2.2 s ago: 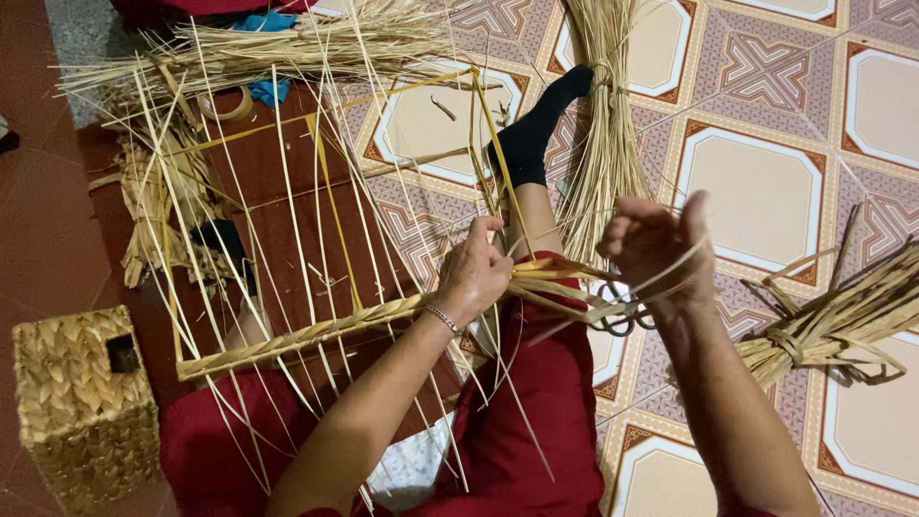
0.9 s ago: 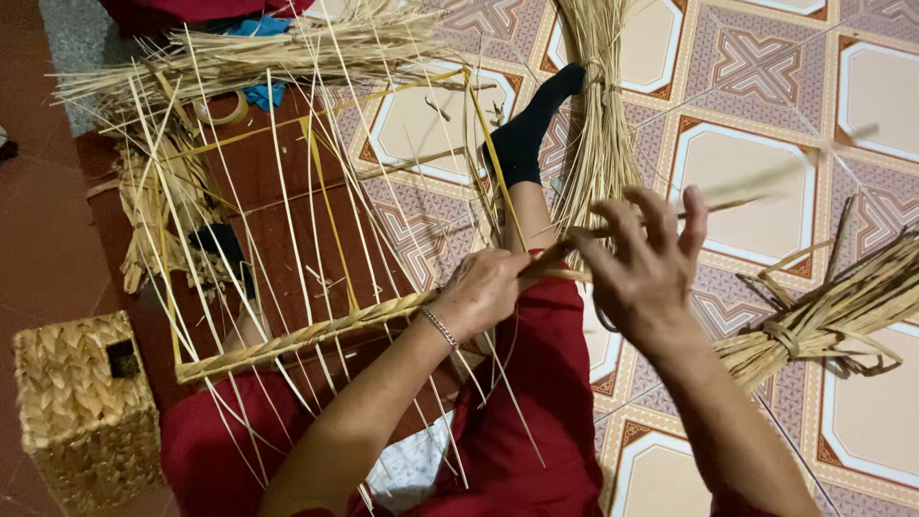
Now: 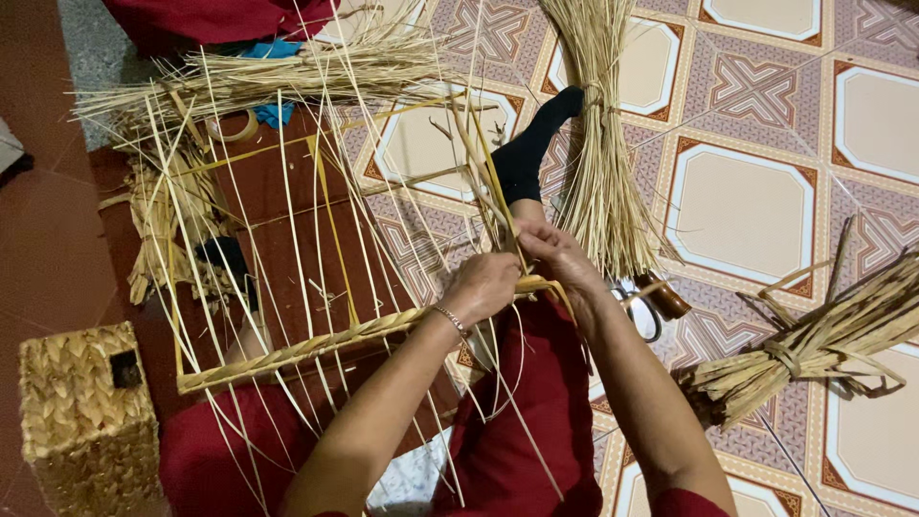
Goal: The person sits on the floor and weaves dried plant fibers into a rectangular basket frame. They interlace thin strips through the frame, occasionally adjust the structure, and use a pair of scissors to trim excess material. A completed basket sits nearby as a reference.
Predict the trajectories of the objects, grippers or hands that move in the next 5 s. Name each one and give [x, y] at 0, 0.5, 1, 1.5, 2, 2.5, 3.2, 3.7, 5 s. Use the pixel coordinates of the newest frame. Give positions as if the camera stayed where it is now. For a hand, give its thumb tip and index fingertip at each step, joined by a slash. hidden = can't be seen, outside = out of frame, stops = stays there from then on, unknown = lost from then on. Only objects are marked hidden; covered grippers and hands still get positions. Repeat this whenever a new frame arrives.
bunch of flat dried weaving strips: [538, 273] [560, 270] [570, 271] [547, 272] [532, 269] [535, 269] [518, 268] [511, 278] [484, 261]
left hand: [512, 271]/[513, 287] [529, 257]/[517, 277] [540, 255]/[515, 275] [532, 247]/[523, 263] [494, 235]/[511, 251] [489, 236]/[512, 252] [497, 264]/[508, 262] [506, 290]/[512, 284] [500, 257]/[476, 215]
right hand: [523, 229]/[515, 226] [612, 229]/[602, 239] [629, 216]/[618, 219] [590, 270]/[606, 229] [531, 293]/[530, 278] [592, 274]/[597, 271] [545, 277]/[540, 260] [539, 253]/[536, 257] [522, 253]/[515, 257]

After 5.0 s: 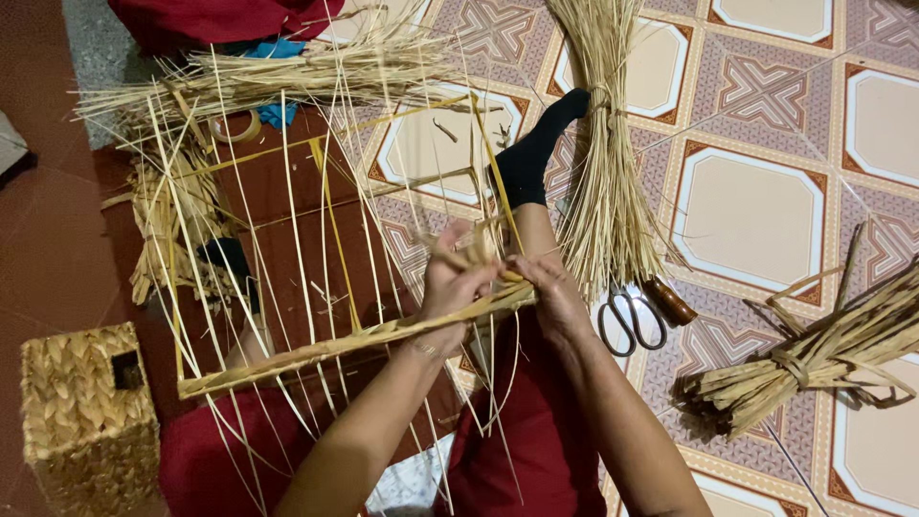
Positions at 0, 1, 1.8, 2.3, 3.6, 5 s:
rectangular wire basket frame with ribs: [342, 241] [316, 255] [329, 257] [326, 255] [324, 252] [318, 257]
bunch of flat dried weaving strips: [481, 270] [409, 340] [492, 291] [491, 330] [469, 345] [450, 333]
left hand: [496, 267]/[472, 224] [362, 355]/[379, 344] [486, 305]/[483, 319] [486, 328]/[483, 333] [436, 357]/[439, 316] [446, 335]/[464, 341]
right hand: [519, 262]/[513, 265] [513, 319]/[498, 300] [520, 312]/[514, 311] [506, 305]/[505, 299] [498, 292]/[500, 277] [474, 308]/[479, 306]

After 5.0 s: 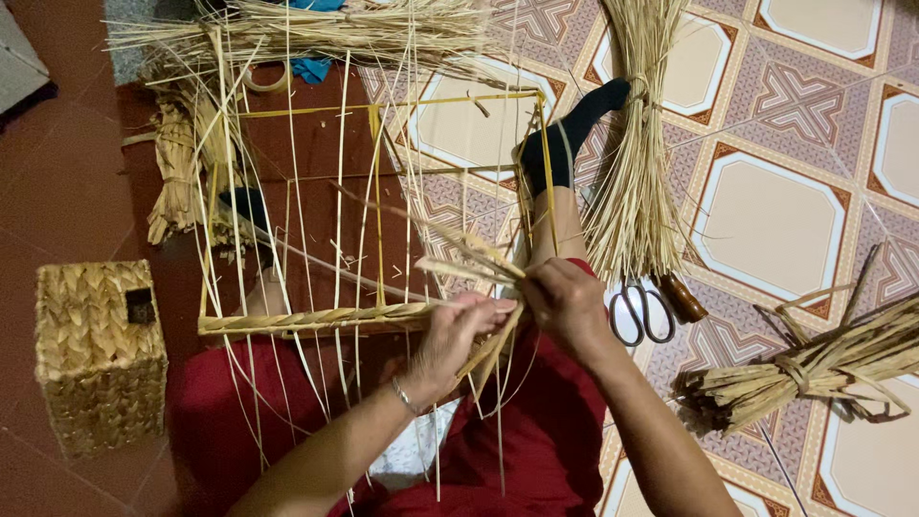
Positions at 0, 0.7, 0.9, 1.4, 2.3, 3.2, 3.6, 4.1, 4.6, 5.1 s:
bunch of flat dried weaving strips: [495, 299] [483, 310] [480, 311] [487, 313] [470, 305] [474, 293] [466, 314] [465, 317] [454, 321] [449, 311]
left hand: [493, 299]/[508, 309] [496, 304]/[502, 298] [479, 312]/[470, 277] [458, 298]/[462, 292] [454, 313]/[451, 303] [470, 274]/[477, 277] [458, 298]/[450, 264] [441, 316]/[439, 325] [459, 331]/[440, 314] [455, 303]/[443, 286]
right hand: [521, 277]/[526, 277] [512, 303]/[514, 286] [513, 309]/[504, 293] [533, 292]/[533, 297] [504, 309]/[495, 284] [505, 283]/[502, 278] [491, 295]/[487, 291] [490, 276]/[499, 278] [478, 274]/[477, 258] [478, 302]/[473, 298]

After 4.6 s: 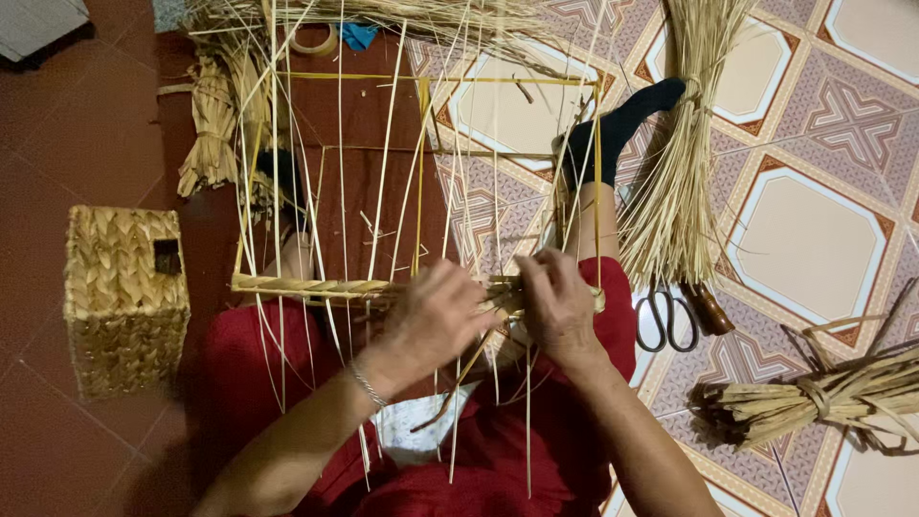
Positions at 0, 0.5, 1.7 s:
left hand: [496, 321]/[478, 303] [496, 294]/[486, 275] [487, 300]/[475, 263]
right hand: [520, 268]/[523, 252] [517, 295]/[511, 291] [516, 296]/[508, 293]

